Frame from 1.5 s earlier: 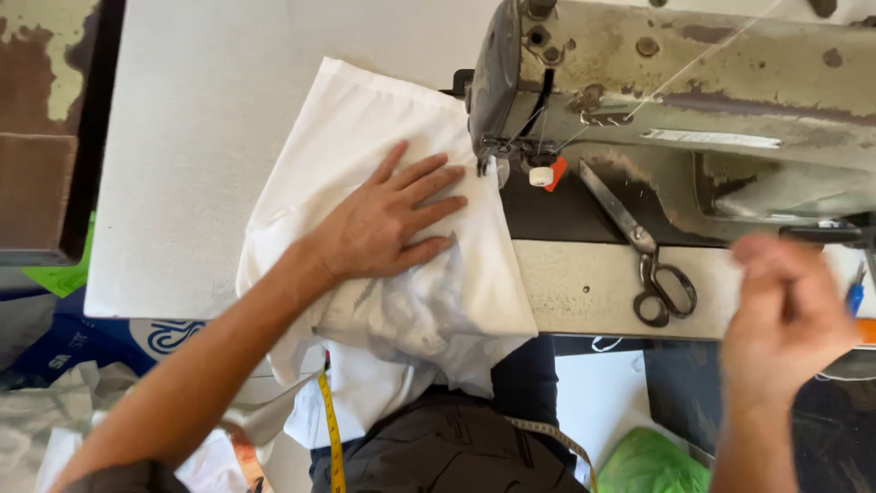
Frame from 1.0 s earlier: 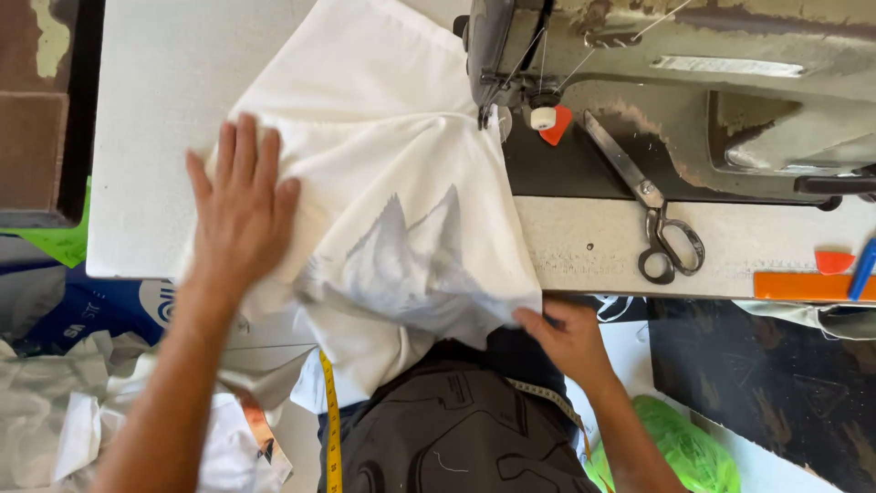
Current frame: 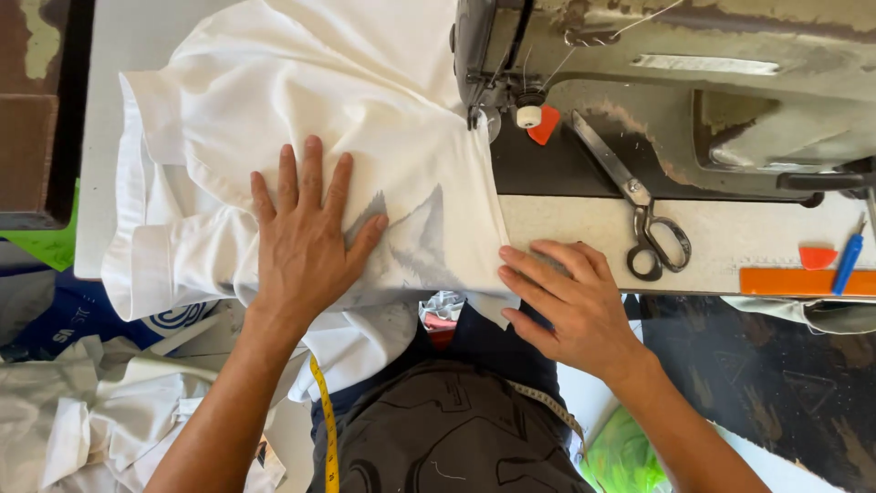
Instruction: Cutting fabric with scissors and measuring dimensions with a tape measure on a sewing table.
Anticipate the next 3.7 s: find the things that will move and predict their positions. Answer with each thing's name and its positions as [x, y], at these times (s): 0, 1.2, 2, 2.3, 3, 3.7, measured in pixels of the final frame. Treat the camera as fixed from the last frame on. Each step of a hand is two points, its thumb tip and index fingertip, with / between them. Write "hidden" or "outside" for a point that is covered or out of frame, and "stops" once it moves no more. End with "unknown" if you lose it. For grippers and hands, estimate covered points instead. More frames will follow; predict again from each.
white wolf-print shirt: [322, 185] [313, 156] [321, 135] [314, 143] [292, 129] [262, 96]
left hand: [382, 220]/[346, 158] [380, 110]/[350, 44] unknown
right hand: [501, 305]/[500, 275] [489, 274]/[496, 240] [475, 258]/[485, 222] [480, 258]/[484, 230] [486, 262]/[489, 235] [484, 191]/[488, 158]

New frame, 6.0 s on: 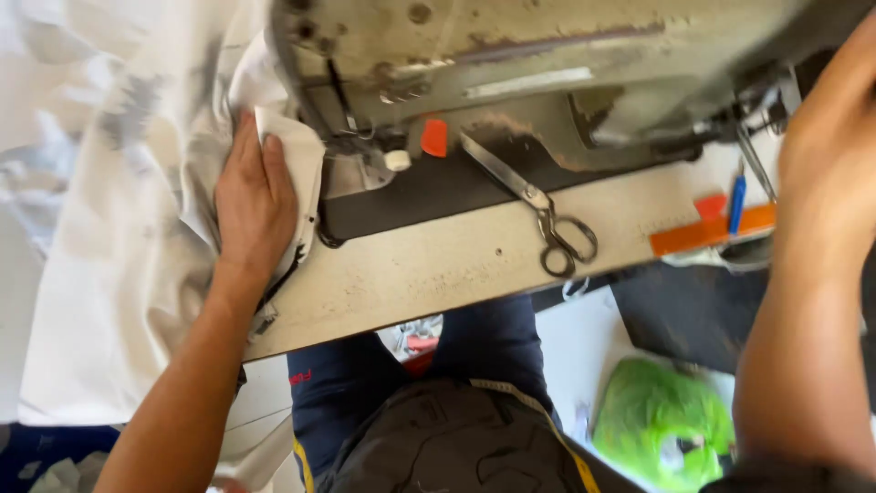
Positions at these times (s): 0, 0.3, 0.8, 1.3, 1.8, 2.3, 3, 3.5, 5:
white wolf-print shirt: [144, 178] [110, 238] [98, 252] [144, 264] [145, 281] [154, 279] [164, 269] [162, 274] [138, 297]
large metal tailor's scissors: [537, 200] [532, 205] [368, 307] [467, 362] [441, 338] [430, 334] [434, 329] [437, 327] [438, 335]
left hand: [269, 141]/[264, 111] [210, 220]/[221, 200] [238, 244]/[233, 203] [347, 256]/[316, 197] [352, 286]/[304, 218] [372, 312]/[326, 236] [372, 319]/[347, 253] [346, 279]/[307, 195] [323, 256]/[296, 180]
right hand: [871, 93]/[875, 21] [565, 263]/[555, 220] [427, 301]/[366, 329] [513, 403]/[487, 352] [466, 394]/[462, 326] [456, 391]/[454, 325] [456, 391]/[452, 321] [456, 385]/[456, 317] [473, 391]/[460, 329]

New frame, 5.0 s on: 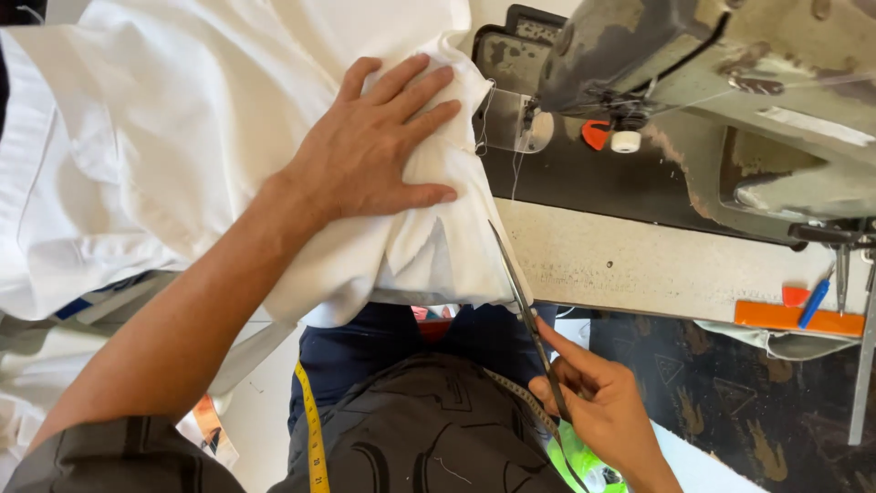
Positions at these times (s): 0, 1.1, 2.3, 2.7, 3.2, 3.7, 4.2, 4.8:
white wolf-print shirt: [246, 157] [270, 191] [320, 217] [318, 215] [317, 216] [323, 294] [323, 294] [307, 293]
large metal tailor's scissors: [528, 318] [506, 283] [504, 273] [491, 256] [476, 235] [494, 235] [545, 208] [556, 209]
left hand: [455, 195]/[456, 103] [465, 267]/[442, 159] [440, 234]/[407, 167] [439, 235]/[406, 165] [445, 240]/[406, 165] [435, 221]/[429, 164] [387, 76]/[352, 107] [381, 81]/[358, 105]
right hand: [534, 381]/[540, 319] [512, 349]/[517, 282] [517, 342]/[515, 277] [493, 325]/[502, 259] [473, 305]/[489, 235] [496, 303]/[511, 244] [547, 284]/[551, 228] [378, 311]/[406, 337]

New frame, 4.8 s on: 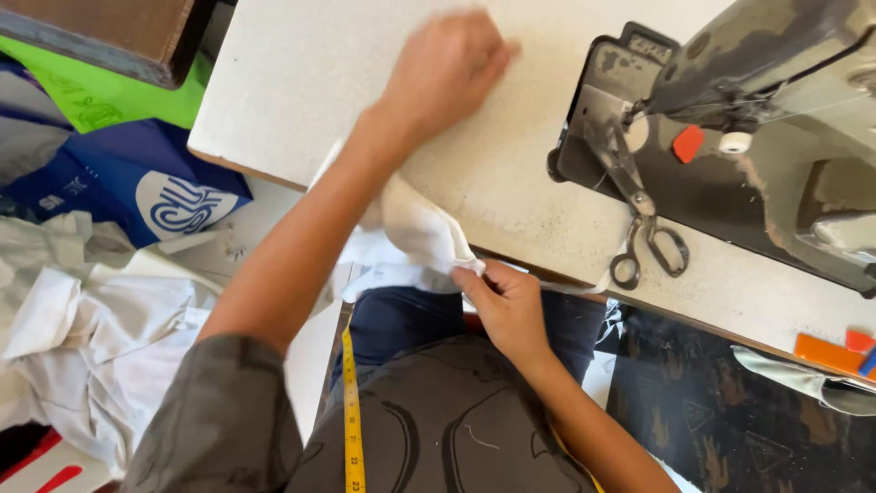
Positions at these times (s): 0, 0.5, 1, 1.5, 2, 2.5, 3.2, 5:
white wolf-print shirt: [404, 240] [466, 274] [460, 266] [444, 260] [433, 259] [433, 257] [445, 265] [361, 159]
large metal tailor's scissors: [641, 205] [641, 205] [637, 203] [598, 308] [500, 293] [493, 290] [497, 261] hidden
left hand: [517, 63]/[486, 83] [507, 234]/[514, 236] [497, 210]/[504, 216] [501, 192]/[492, 210] [490, 183]/[473, 210] [483, 182]/[477, 204] [487, 201]/[496, 209] outside
right hand: [459, 271]/[479, 299] [561, 244]/[552, 254] [630, 267]/[656, 243] [567, 346]/[580, 364] [466, 339]/[495, 349] [462, 333]/[488, 348] [462, 303]/[483, 315] [731, 253]/outside

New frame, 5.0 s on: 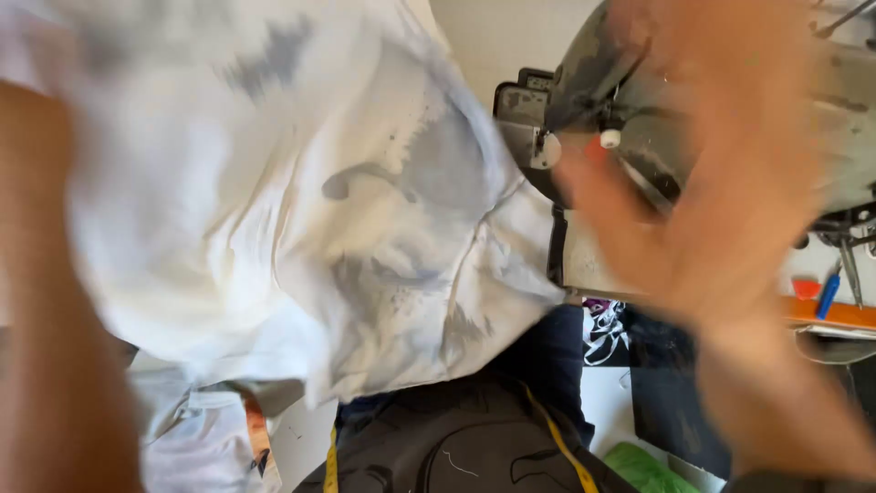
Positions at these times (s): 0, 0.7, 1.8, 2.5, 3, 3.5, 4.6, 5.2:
white wolf-print shirt: [315, 212] [343, 165] hidden hidden hidden hidden hidden hidden
white shirt with orange print: [199, 445] [199, 445] [199, 445] outside [326, 229] [543, 230] [514, 297] [516, 299]
left hand: [142, 83]/[120, 42] [301, 157]/[258, 123] [163, 402]/[168, 423] outside unknown
right hand: [560, 201]/[598, 126] [504, 249]/[502, 243] [289, 249]/[272, 238] outside [574, 273]/[577, 241] [743, 183]/[779, 180] [590, 227]/[581, 231] [580, 215]/[589, 176]

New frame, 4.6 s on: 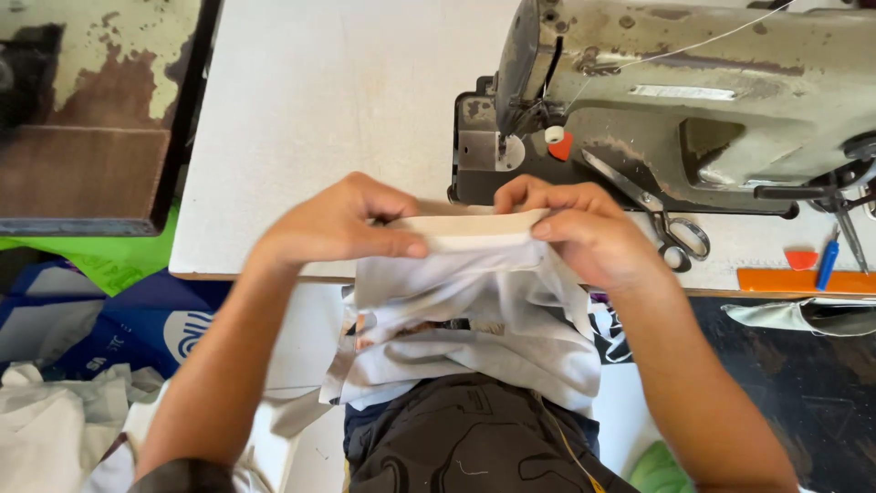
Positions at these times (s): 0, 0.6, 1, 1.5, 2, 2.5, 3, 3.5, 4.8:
white shirt with orange print: [465, 308] [462, 299] [461, 299] [456, 306] [449, 307] [447, 298] [447, 284] [445, 281] [458, 298]
yellow tape measure: [568, 445] [568, 445] [568, 445] [568, 445] [568, 445] [568, 445] [568, 445] [313, 491] [371, 321]
left hand: [422, 255]/[415, 252] [366, 210]/[345, 211] [350, 224]/[344, 216] [365, 240]/[363, 224] [351, 203]/[340, 211] [364, 194]/[344, 201] [363, 404]/[341, 472] [240, 357]/[245, 353] [449, 179]/[453, 189]
right hand: [532, 234]/[526, 239] [532, 222]/[537, 183] [534, 211]/[543, 203] [539, 228]/[537, 223] [512, 206]/[511, 201] [503, 208]/[500, 194] [510, 218]/[501, 192] [505, 217]/[491, 196] [506, 213]/[503, 191]

